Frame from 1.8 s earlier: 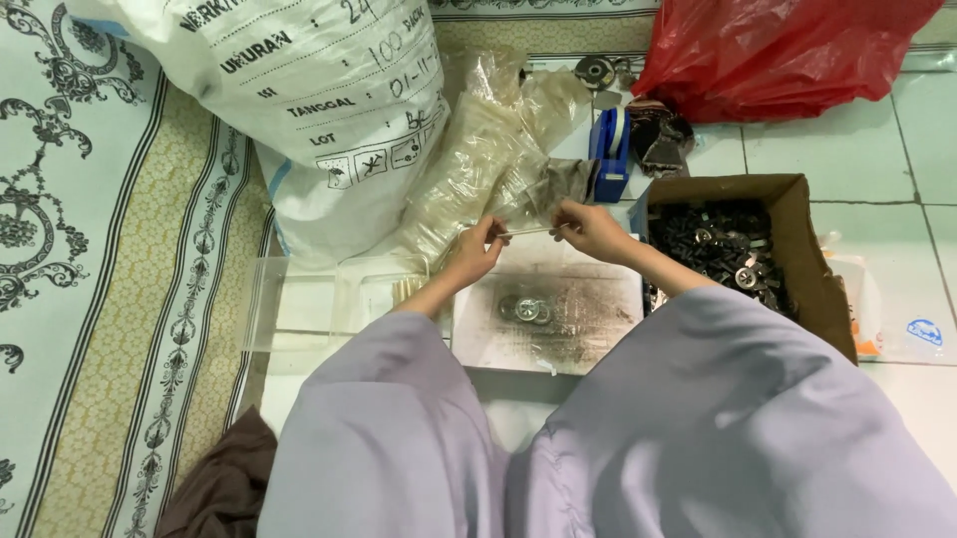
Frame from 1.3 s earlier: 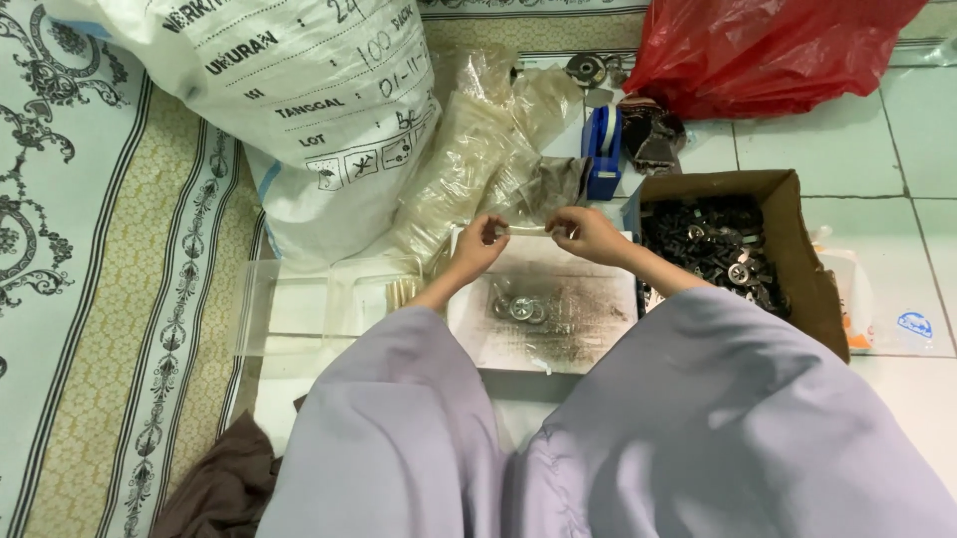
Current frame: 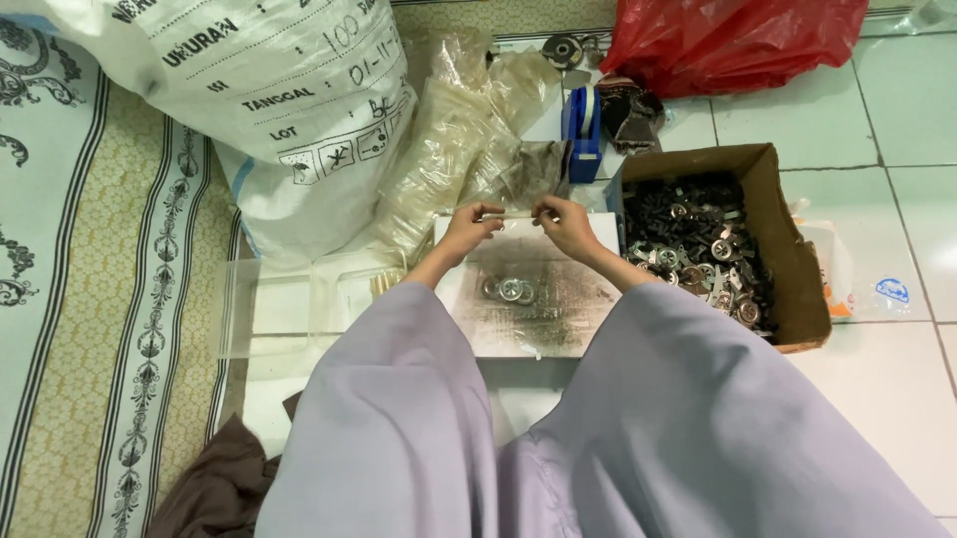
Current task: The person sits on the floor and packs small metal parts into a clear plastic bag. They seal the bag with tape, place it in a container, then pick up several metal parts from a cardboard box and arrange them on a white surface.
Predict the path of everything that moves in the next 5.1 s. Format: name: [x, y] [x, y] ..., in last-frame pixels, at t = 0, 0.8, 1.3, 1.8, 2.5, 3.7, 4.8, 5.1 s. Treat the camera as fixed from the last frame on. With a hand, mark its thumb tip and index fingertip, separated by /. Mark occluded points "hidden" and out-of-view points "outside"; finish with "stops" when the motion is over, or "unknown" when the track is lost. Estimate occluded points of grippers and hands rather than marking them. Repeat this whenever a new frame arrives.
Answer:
left hand: [503, 222]/[504, 210] [498, 211]/[488, 206] [501, 220]/[498, 212] [495, 227]/[495, 213] [482, 211]/[484, 212] [491, 223]/[489, 209] [495, 221]/[481, 210] [501, 226]/[491, 217]
right hand: [542, 216]/[532, 214] [528, 220]/[526, 201] [516, 226]/[510, 211] [518, 228]/[517, 220] [520, 215]/[519, 213] [527, 219]/[524, 220] [524, 216]/[528, 209] [523, 217]/[525, 210]

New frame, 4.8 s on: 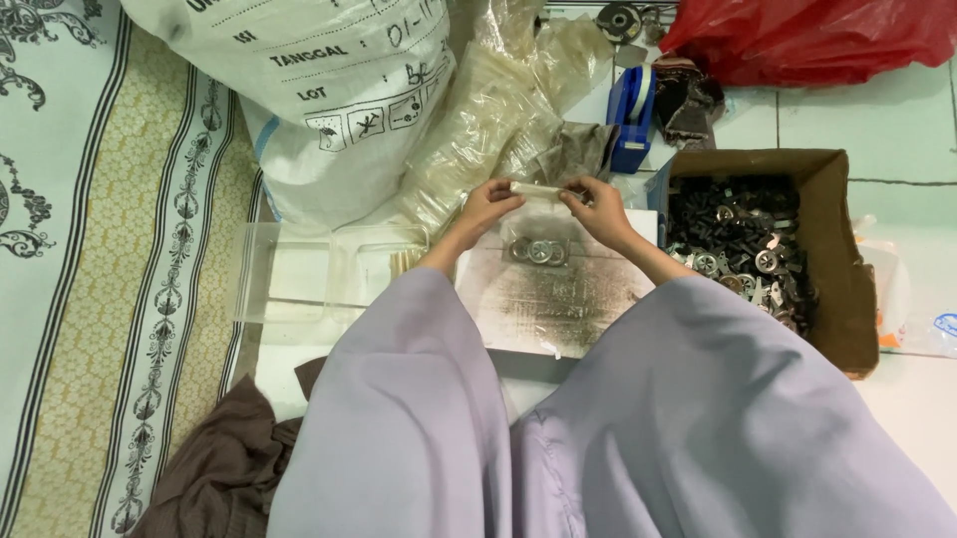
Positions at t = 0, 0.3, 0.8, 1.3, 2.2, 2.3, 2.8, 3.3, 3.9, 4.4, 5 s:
clear plastic bag of metal parts: [538, 230] [538, 231] [541, 233] [541, 234] [538, 229] [538, 229] [535, 227] [537, 224] [540, 212] [536, 221] [535, 209]
left hand: [529, 196]/[514, 183] [535, 202]/[524, 191] [525, 206]/[524, 195] [536, 208]/[528, 196] [533, 207]/[535, 198] [535, 207]/[532, 196] [529, 206]/[525, 191] [525, 206]/[526, 196] [556, 188]/[546, 196] [536, 208]/[532, 214] [534, 175]/[533, 191]
right hand: [561, 194]/[564, 186] [559, 195]/[562, 187] [568, 203]/[561, 198] [559, 212]/[557, 196] [555, 209]/[551, 207] [554, 207]/[550, 206] [552, 211]/[552, 197] [556, 208]/[552, 197] [549, 197]/[548, 195] [551, 204]/[552, 198] [557, 187]/[548, 187]

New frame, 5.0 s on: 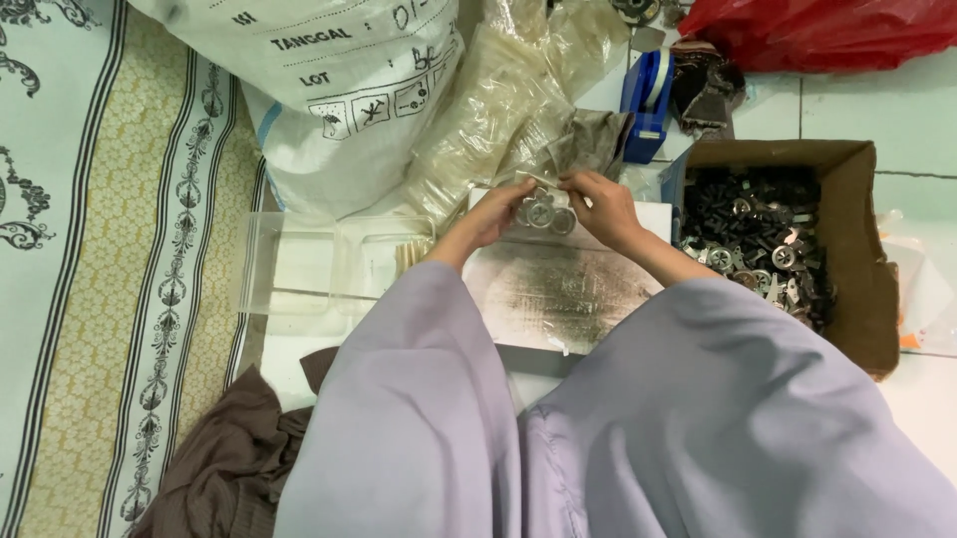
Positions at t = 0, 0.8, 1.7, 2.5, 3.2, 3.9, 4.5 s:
clear plastic bag of metal parts: [546, 209] [549, 202] [552, 207] [551, 210] [571, 192] [568, 181] [565, 185]
left hand: [546, 173]/[545, 190] [547, 186]/[534, 203] [553, 179]/[550, 183] [552, 181]/[542, 198] [578, 193]/[573, 183] [558, 170]/[553, 172] [553, 186]/[555, 178]
right hand: [570, 185]/[560, 186] [569, 200]/[568, 193] [569, 200]/[570, 195] [564, 201]/[564, 195] [581, 187]/[578, 185] [646, 126]/[641, 121] [642, 147]/[652, 151]

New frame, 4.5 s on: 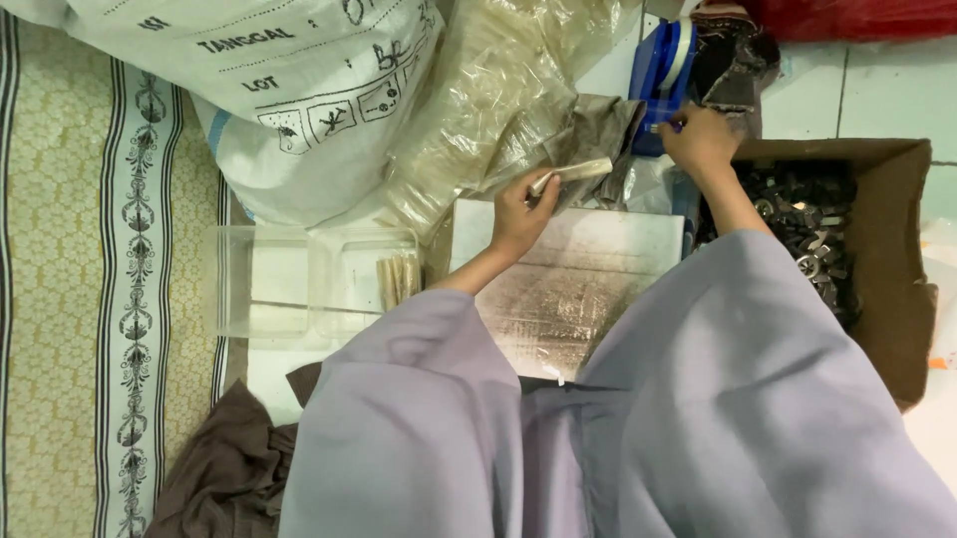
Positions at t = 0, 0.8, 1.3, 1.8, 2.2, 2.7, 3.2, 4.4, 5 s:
clear plastic bag of metal parts: [570, 179] [555, 175] [554, 173] [561, 176] [558, 176] [559, 174] [559, 173] [568, 197] [559, 205]
left hand: [557, 182]/[559, 171] [539, 175]/[545, 174] [535, 173]/[539, 172] [544, 173]/[547, 171] [540, 175]/[542, 176] [537, 173]/[543, 174] [541, 172]/[545, 171] [559, 177]/[561, 188] [543, 186]/[552, 187]
right hand: [658, 123]/[669, 126] [675, 102]/[684, 129] [679, 99]/[675, 113] [661, 126]/[658, 137] [659, 136]/[656, 144] [660, 135]/[658, 141] [649, 162]/[648, 162] [584, 202]/[585, 190] [562, 203]/[593, 178]

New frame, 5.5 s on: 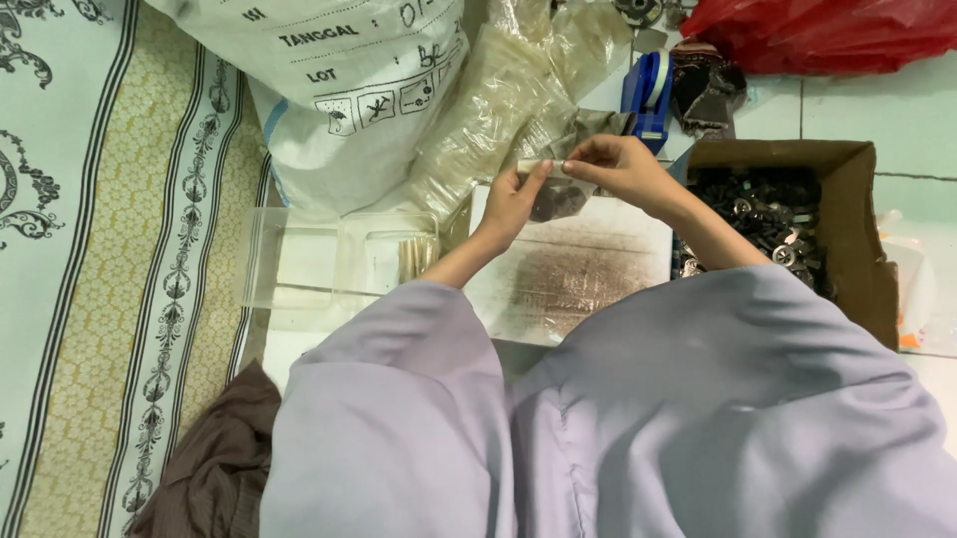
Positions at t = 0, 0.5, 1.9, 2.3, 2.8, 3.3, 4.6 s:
clear plastic bag of metal parts: [556, 185] [553, 180] [415, 200] [395, 227] [397, 251] [416, 271] [420, 278]
left hand: [549, 162]/[556, 174] [572, 190]/[557, 157] [416, 203]/[409, 192] [391, 244]/[375, 248] [396, 268]/[392, 272] [422, 291]/[415, 288] [395, 267]/[401, 259]
right hand: [562, 172]/[567, 164] [562, 170]/[565, 169] [445, 194]/[441, 184] [415, 215]/[409, 203] [405, 240]/[387, 226] [433, 245]/[412, 232] [435, 274]/[429, 273]

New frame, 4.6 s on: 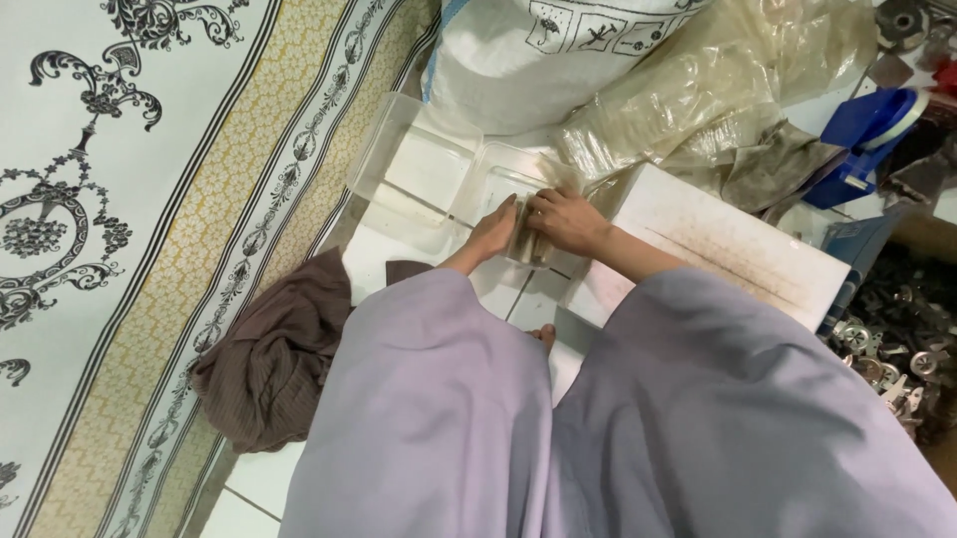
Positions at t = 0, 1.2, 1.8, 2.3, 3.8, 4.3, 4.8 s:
left hand: [512, 205]/[513, 197] [531, 243]/[516, 223] [533, 235]/[514, 221] [529, 230]/[513, 224] [543, 272]/[527, 211] [539, 253]/[528, 219] [606, 219]/[601, 179]
right hand: [537, 225]/[531, 222] [567, 236]/[551, 228] [552, 234]/[550, 229] [554, 235]/[549, 226] [559, 219]/[542, 180] [557, 238]/[539, 188] [619, 241]/[622, 189]

